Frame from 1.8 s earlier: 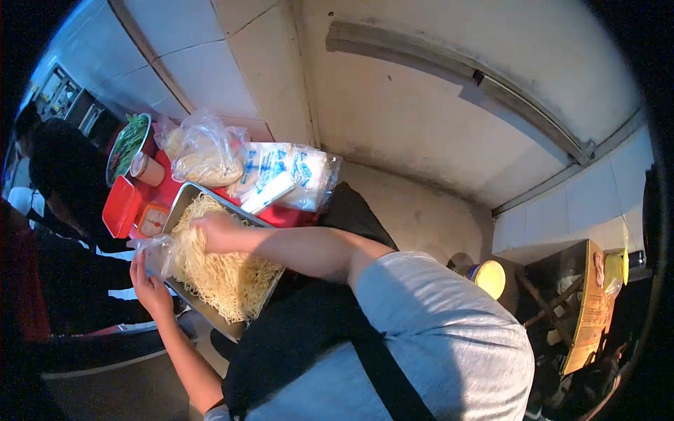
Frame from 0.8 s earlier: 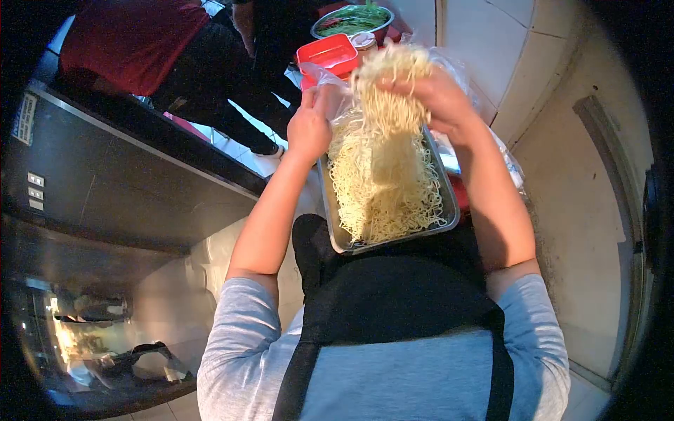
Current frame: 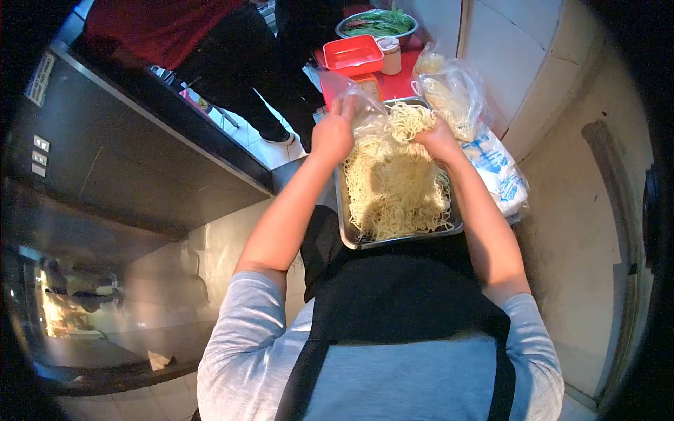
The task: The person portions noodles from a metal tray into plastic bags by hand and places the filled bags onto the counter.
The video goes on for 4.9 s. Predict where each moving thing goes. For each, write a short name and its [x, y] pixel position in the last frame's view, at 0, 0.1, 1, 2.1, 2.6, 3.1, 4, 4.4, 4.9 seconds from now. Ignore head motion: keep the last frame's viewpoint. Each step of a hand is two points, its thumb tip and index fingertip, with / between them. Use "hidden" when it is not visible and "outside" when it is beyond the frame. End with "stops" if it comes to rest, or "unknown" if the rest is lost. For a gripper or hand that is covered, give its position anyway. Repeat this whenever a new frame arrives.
small clear plastic bag: [356, 103] [357, 101] [407, 112] [410, 123] [393, 113] [375, 80] [380, 98] [377, 124] [381, 129]
handful of yellow noodles: [409, 124] [399, 130] [415, 143] [423, 131] [397, 124] [381, 86] [381, 140] [378, 133] [387, 138]
left hand: [344, 125]/[351, 99] [352, 125]/[360, 101] [395, 149]/[412, 121] [400, 149]/[412, 115] [385, 115]/[385, 80] [373, 48]/[359, 6] [380, 108]/[385, 79] [361, 116]/[362, 90] [362, 117]/[364, 106]
right hand: [407, 138]/[407, 120] [398, 137]/[394, 121] [408, 138]/[396, 129] [387, 141]/[386, 136] [402, 99]/[409, 72] [402, 179]/[401, 172] [375, 123]/[368, 115] [400, 136]/[403, 119] [422, 137]/[424, 130]

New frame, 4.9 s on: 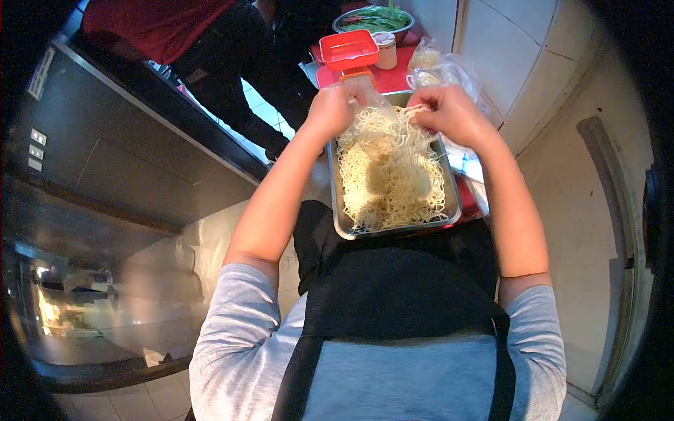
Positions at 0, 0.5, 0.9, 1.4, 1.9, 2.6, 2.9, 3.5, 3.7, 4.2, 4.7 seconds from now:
small clear plastic bag: [375, 118] [378, 119] [380, 115] hidden hidden [387, 124] [384, 114] [383, 122] [382, 122] stops
left hand: [357, 106]/[358, 96] [368, 100]/[372, 84] [359, 107]/[371, 87] unknown
right hand: [416, 125]/[417, 118] [405, 155]/[398, 152] [417, 29]/[412, 25] unknown

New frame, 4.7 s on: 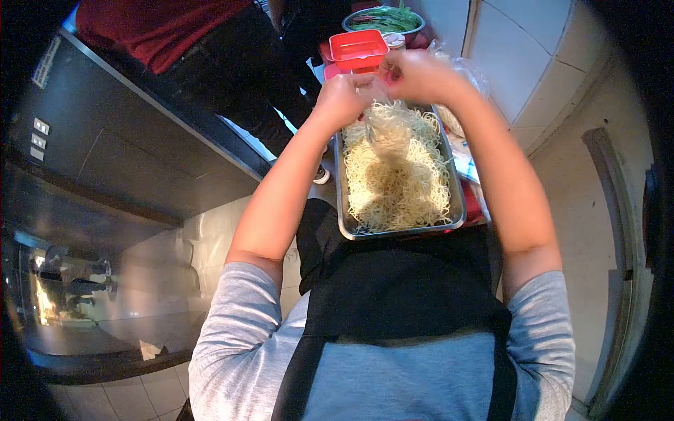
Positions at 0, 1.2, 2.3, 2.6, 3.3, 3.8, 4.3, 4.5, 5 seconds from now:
small clear plastic bag: [388, 122] [393, 125] [404, 102] [398, 126] [358, 13] [366, 34] [358, 39] [358, 39] [367, 24]
handful of yellow noodles: [389, 131] [395, 139] [404, 111] [400, 136] [359, 20] [366, 37] [359, 40] [359, 40] [368, 29]
left hand: [364, 104]/[370, 80] [380, 102]/[373, 82] [378, 75]/[371, 66] [379, 105]/[373, 82] outside [352, 25]/[348, 23] [351, 48]/[341, 15] [337, 29]/[323, 7] [358, 6]/[357, 4]
right hand: [392, 95]/[384, 71] [412, 127]/[414, 119] [441, 81]/[446, 74] [420, 102]/[426, 92] [482, 186]/[483, 178] [482, 197]/[483, 191] [475, 202]/[474, 194] [476, 202]/[476, 194] [498, 218]/[499, 214]

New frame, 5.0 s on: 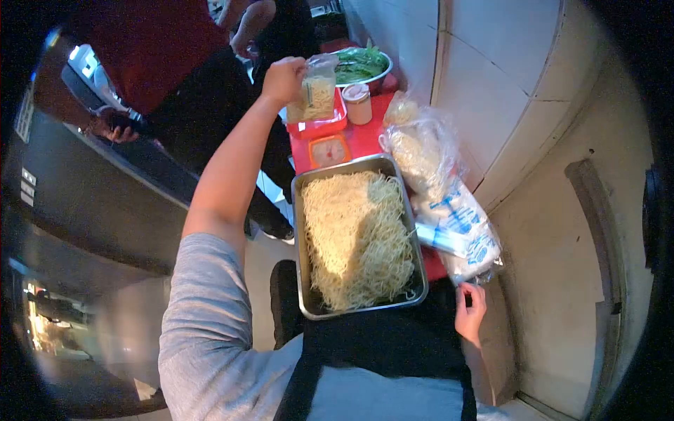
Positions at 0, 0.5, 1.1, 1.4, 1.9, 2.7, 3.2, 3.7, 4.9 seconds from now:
small clear plastic bag: [318, 89] [398, 65] [404, 98] [397, 97] stops
small clear plastic bag: hidden hidden hidden hidden hidden [451, 200] [448, 185] [407, 222] [376, 252]
handful of yellow noodles: [318, 97] [403, 68] [412, 103] hidden hidden hidden hidden hidden hidden
left hand: [306, 71]/[305, 67] [389, 49]/[391, 47] [392, 102]/[396, 94] [371, 194]/[376, 183] [303, 251]/[303, 239] [312, 248]/[309, 231] [404, 222]/[406, 170] [362, 222]/[366, 217] [375, 251]/[369, 253]
right hand: [462, 290]/[463, 286] [485, 282]/[486, 278] [480, 274]/[481, 268] [445, 243]/[450, 228] [442, 230]/[448, 220] [458, 192]/[459, 187] [487, 155]/[479, 145] [473, 216]/[473, 210] [385, 261]/[393, 255]

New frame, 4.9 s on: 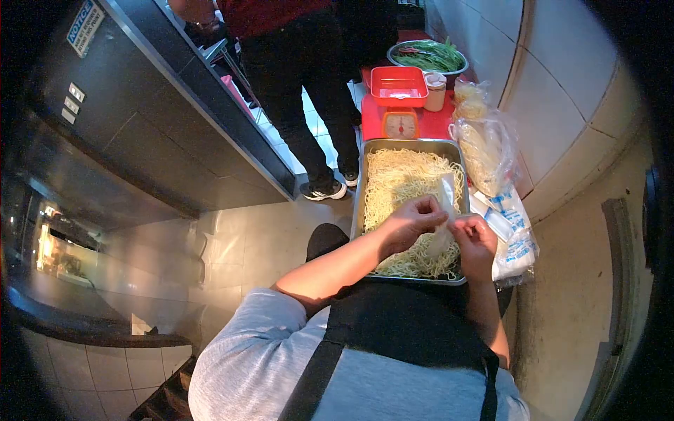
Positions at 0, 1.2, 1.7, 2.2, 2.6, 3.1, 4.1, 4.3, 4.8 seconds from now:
small clear plastic bag: [444, 216] [414, 179] [396, 180] [389, 161] [380, 151] [412, 139] [406, 147] [424, 149] [440, 170]
handful of yellow noodles: hidden hidden [424, 229] [467, 124] [430, 172] [436, 178] [423, 199] [425, 191] [430, 208]
left hand: [446, 214]/[438, 216] [389, 166]/[402, 158] [372, 179]/[385, 160] [363, 159]/[378, 141] [356, 153]/[364, 127] [392, 149]/[411, 127] [384, 160]/[401, 138] [403, 177]/[426, 159] [422, 201]/[443, 181]
right hand: [450, 227]/[458, 224] [432, 204]/[435, 173] [435, 241]/[433, 220] [504, 70]/[508, 45] [435, 177]/[440, 153] [435, 187]/[439, 168] [426, 205]/[427, 179] [426, 199]/[421, 176] [439, 188]/[432, 183]

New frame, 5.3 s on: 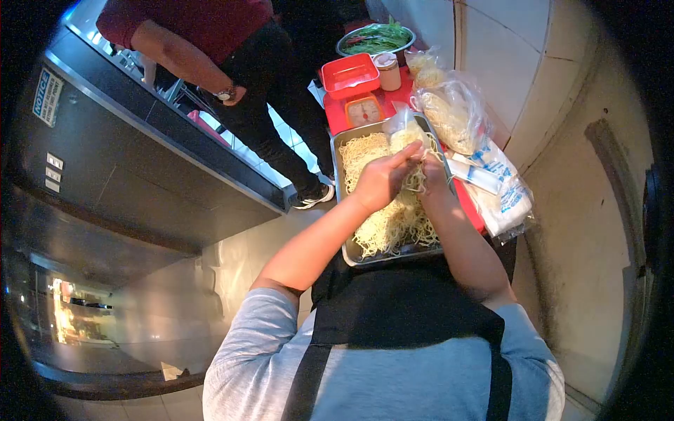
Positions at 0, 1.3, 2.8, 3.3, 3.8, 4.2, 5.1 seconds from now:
small clear plastic bag: [406, 133] [390, 161] [373, 200] [371, 198] [374, 200] [370, 195] [352, 209]
handful of yellow noodles: [413, 153] [392, 164] [374, 196] [373, 204] [375, 205] [371, 202] [354, 215]
left hand: [403, 174]/[420, 154] [378, 174]/[380, 129] [372, 202]/[371, 175] [362, 192]/[357, 183] [375, 186]/[370, 165] [355, 169]/[351, 159] [346, 186]/[356, 163]
right hand: [412, 153]/[404, 151] [392, 179]/[394, 124] [385, 194]/[371, 181] [402, 89]/[387, 89] [389, 189]/[393, 163] [376, 160]/[376, 154] [367, 169]/[353, 168]

